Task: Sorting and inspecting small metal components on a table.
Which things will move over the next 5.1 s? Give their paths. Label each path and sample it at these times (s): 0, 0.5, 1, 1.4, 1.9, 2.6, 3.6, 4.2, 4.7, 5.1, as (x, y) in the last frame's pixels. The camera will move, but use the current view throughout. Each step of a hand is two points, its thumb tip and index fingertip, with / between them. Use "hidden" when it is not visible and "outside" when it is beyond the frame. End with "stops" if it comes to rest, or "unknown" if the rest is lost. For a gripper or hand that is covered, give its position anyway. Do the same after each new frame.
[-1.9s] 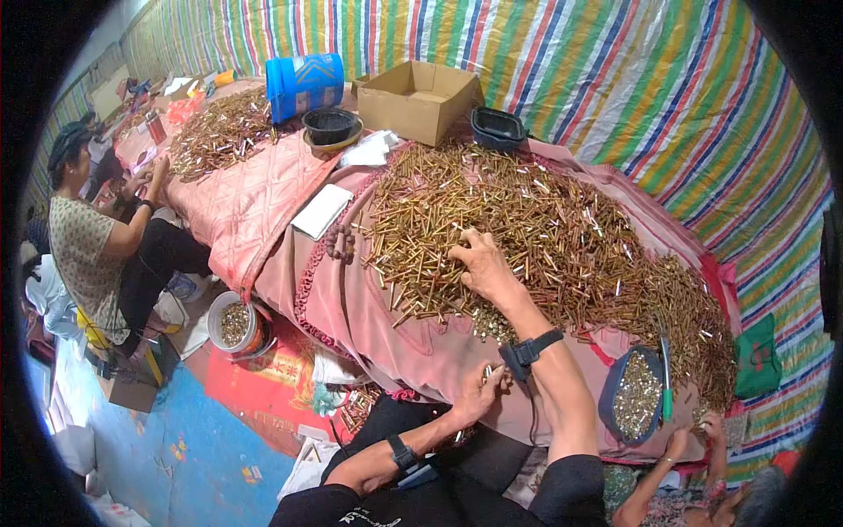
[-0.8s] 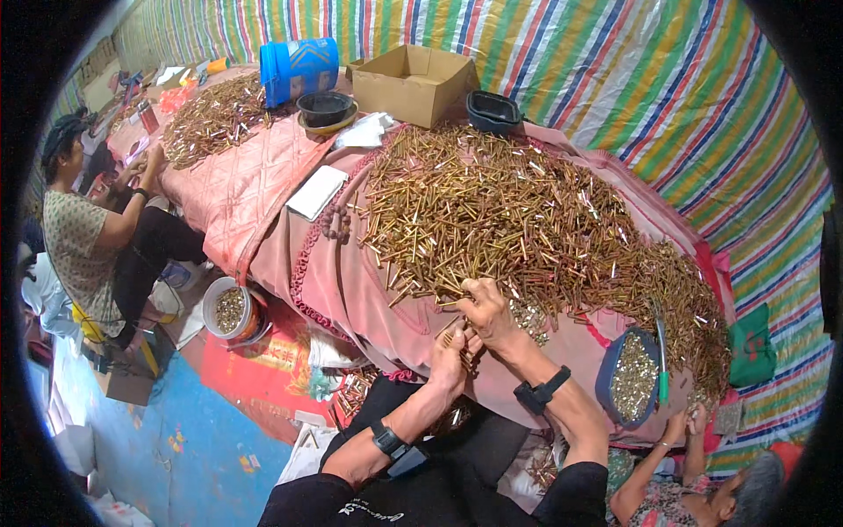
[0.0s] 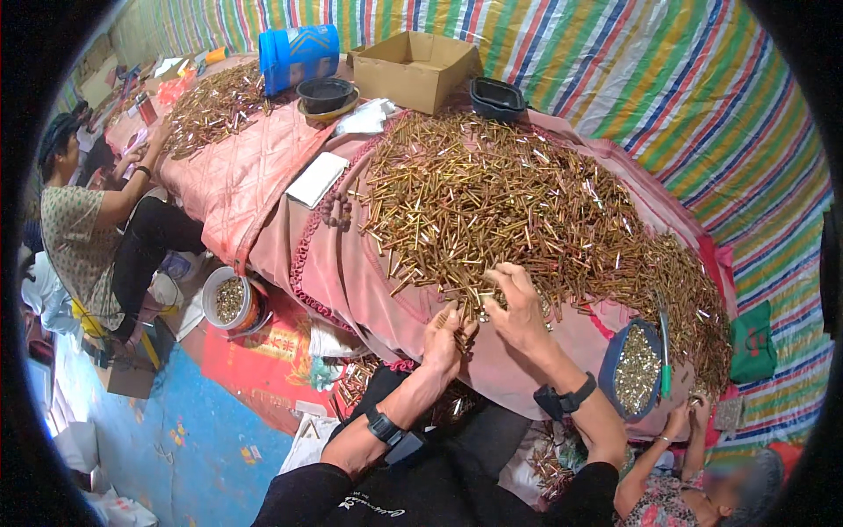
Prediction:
bundle of brass tubes: (460, 332) (461, 329) (457, 333) (448, 339) (466, 353) (503, 324) (495, 328) (492, 326) (493, 322) (492, 318)
small handful of brass tubes: hidden hidden (460, 266) (483, 258) (526, 268) hidden hidden hidden hidden hidden
left hand: (453, 309)/(461, 302) (453, 309)/(463, 306) (454, 310)/(465, 308) (440, 317)/(449, 314) (460, 326)/(473, 325) (502, 289)/(514, 297) (495, 296)/(497, 304) (496, 300)/(495, 297) (488, 289)/(497, 296) (512, 310)/(503, 300)
right hand: (491, 299)/(491, 273) (452, 289)/(460, 250) (451, 281)/(458, 259) (473, 272)/(482, 261) (504, 264)/(516, 258) (500, 327)/(509, 306) (505, 353)/(515, 340) (498, 347)/(507, 343) stops

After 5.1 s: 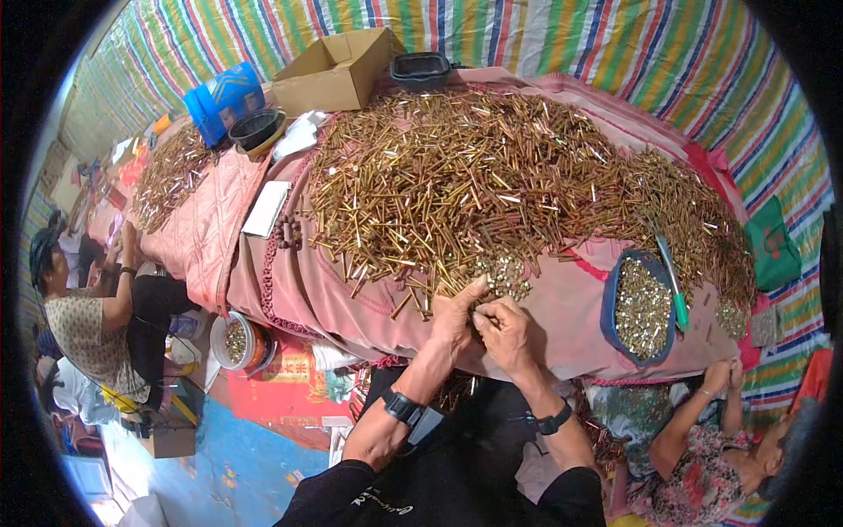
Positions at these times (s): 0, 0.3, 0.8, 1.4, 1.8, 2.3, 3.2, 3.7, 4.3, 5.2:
bundle of brass tubes: (461, 292) (469, 303) (477, 304) (476, 300) (473, 304) (468, 302) (480, 305) (471, 302) stops
left hand: (478, 279)/(469, 270) (485, 290)/(477, 276) (497, 308)/(490, 291) (494, 308)/(487, 287) (495, 309)/(484, 280) (488, 300)/(483, 287) (499, 308)/(496, 297) (489, 298)/(489, 293) (496, 312)/(484, 278) (493, 309)/(488, 289)
right hand: (477, 315)/(480, 312) (495, 294)/(494, 284) (476, 283)/(471, 265) (497, 270)/(491, 264) (481, 296)/(477, 276) (510, 267)/(508, 260) (459, 283)/(463, 285) (515, 285)/(513, 283) (494, 301)/(492, 287) (505, 267)/(509, 258)

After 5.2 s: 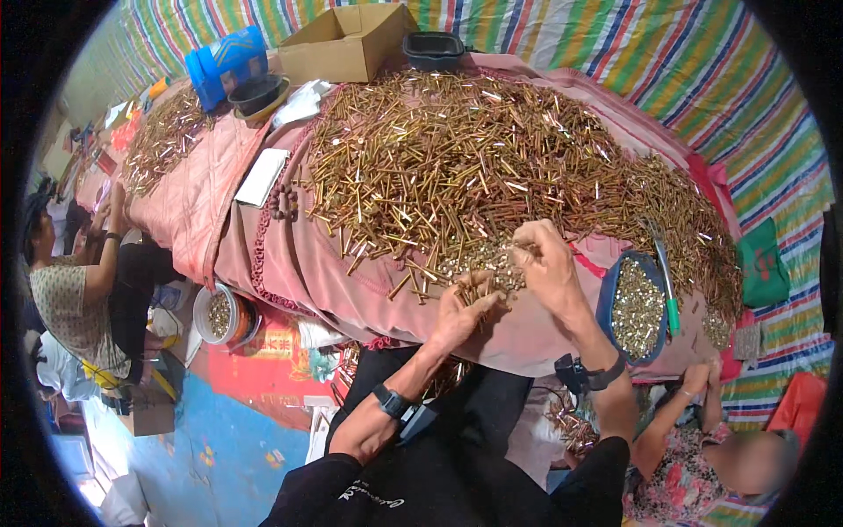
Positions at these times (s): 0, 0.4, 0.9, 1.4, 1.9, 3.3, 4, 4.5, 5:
bundle of brass tubes: (474, 292) (473, 295) (476, 307) (483, 309) (482, 294) (454, 289) (452, 293) (451, 293) (458, 296)
left hand: (495, 296)/(490, 275) (489, 287)/(489, 281) (504, 308)/(490, 287) (503, 308)/(494, 285) (500, 290)/(493, 276) (456, 263)/(458, 265) (457, 274)/(459, 275) (448, 266)/(461, 270) (456, 270)/(468, 274)
right hand: (512, 255)/(517, 247) (507, 298)/(510, 290) (469, 319)/(476, 296) (492, 315)/(488, 307) (526, 260)/(530, 257) (473, 334)/(498, 301) (465, 330)/(465, 320) (512, 313)/(516, 307) (481, 327)/(484, 320)

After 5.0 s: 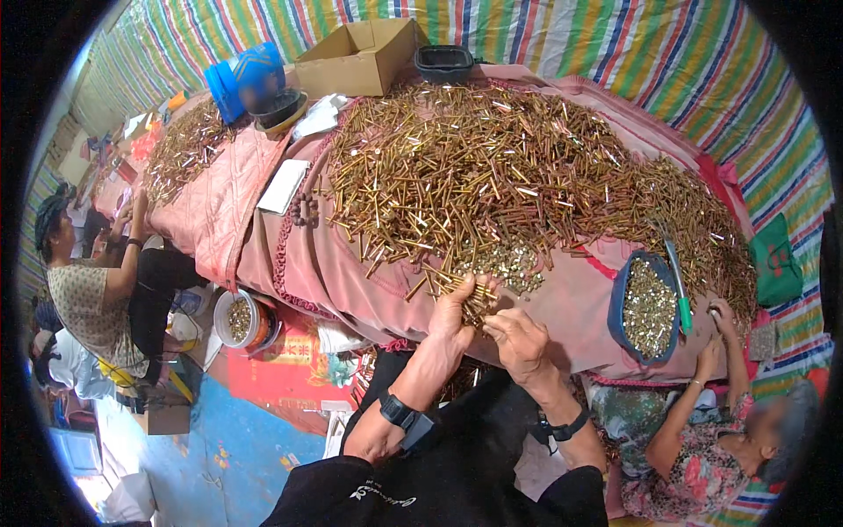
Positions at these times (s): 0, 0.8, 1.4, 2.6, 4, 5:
bundle of brass tubes: (470, 299) (467, 299) (474, 307) (483, 316) (475, 304) (397, 315)
left hand: (468, 274)/(480, 277) (480, 287)/(483, 281) (492, 312)/(483, 293) (494, 319)/(492, 291) (492, 303)/(490, 298) (389, 292)/(387, 286)
right hand: (492, 326)/(494, 319) (480, 270)/(476, 270) (475, 304)/(469, 290) (495, 310)/(497, 301) (527, 293)/(522, 292) (456, 307)/(460, 297)

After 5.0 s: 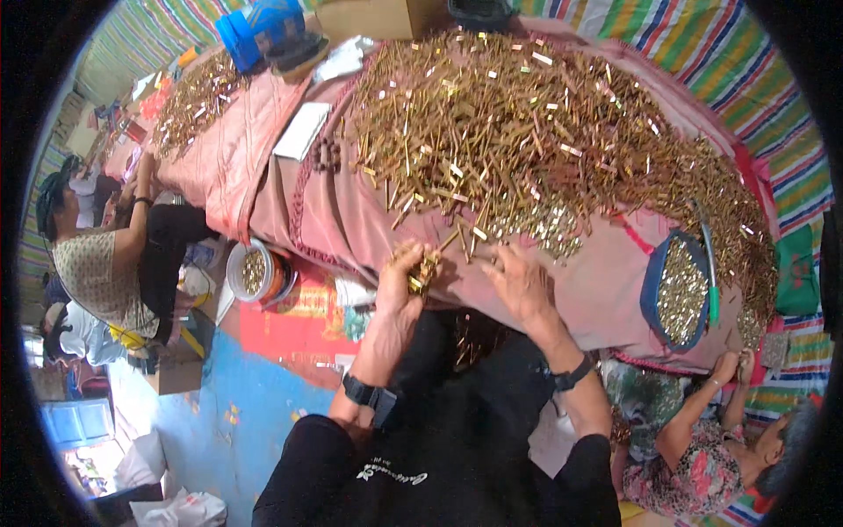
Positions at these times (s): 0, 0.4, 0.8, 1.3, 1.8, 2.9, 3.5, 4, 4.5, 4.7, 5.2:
bundle of brass tubes: (423, 273) (416, 275) (424, 272) (417, 261) (411, 265) (432, 281) (426, 269) (448, 264) (444, 250) (441, 257) (435, 265)
single brass tube: hidden hidden hidden hidden hidden (461, 280) (487, 254) hidden hidden hidden hidden
left hand: (416, 248)/(414, 242) (422, 248)/(420, 246) (426, 245)/(426, 244) (412, 235)/(417, 238) (411, 238)/(415, 240) (431, 260)/(436, 253) (429, 245)/(430, 243) (459, 247)/(462, 247) (451, 230)/(452, 230) (445, 234)/(446, 236) (438, 239)/(442, 245)
right hand: (487, 268)/(492, 257) (494, 264)/(497, 259) (464, 300)/(468, 295) (457, 335)/(459, 332) (444, 320)/(447, 317) (473, 294)/(479, 297) (482, 261)/(485, 250) (470, 240)/(481, 228) (463, 213)/(471, 211) (465, 220)/(474, 219) (470, 222)/(474, 213)

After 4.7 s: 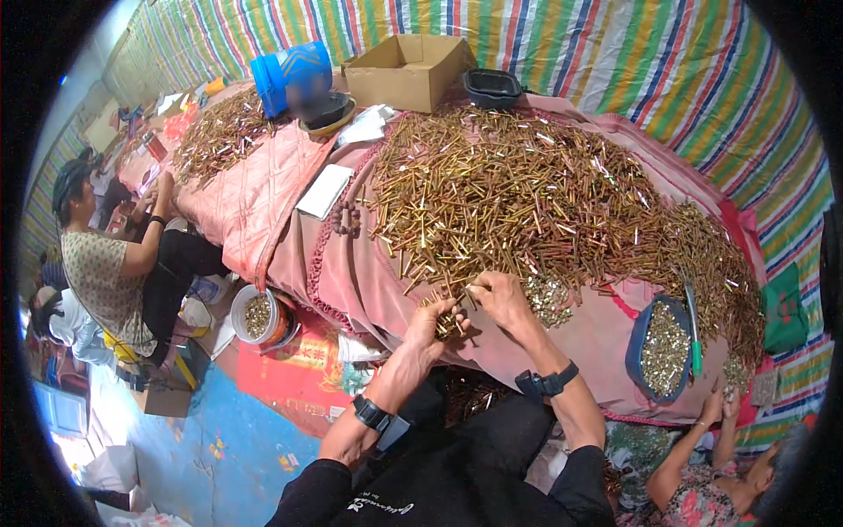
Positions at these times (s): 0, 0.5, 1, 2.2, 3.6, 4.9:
bundle of brass tubes: (447, 320) (441, 327) (436, 335) (425, 336) (436, 341) (418, 320)
single brass tube: hidden hidden hidden (463, 288) (460, 332) hidden
left hand: (452, 300)/(452, 302) (446, 304)/(449, 309) (442, 315)/(446, 311) (433, 320)/(434, 308) (438, 312)/(451, 319) (417, 297)/(418, 297)
right hand: (471, 288)/(479, 287) (475, 290)/(478, 282) (473, 287)/(473, 274) (484, 290)/(481, 283) (476, 331)/(476, 323) (464, 285)/(471, 286)

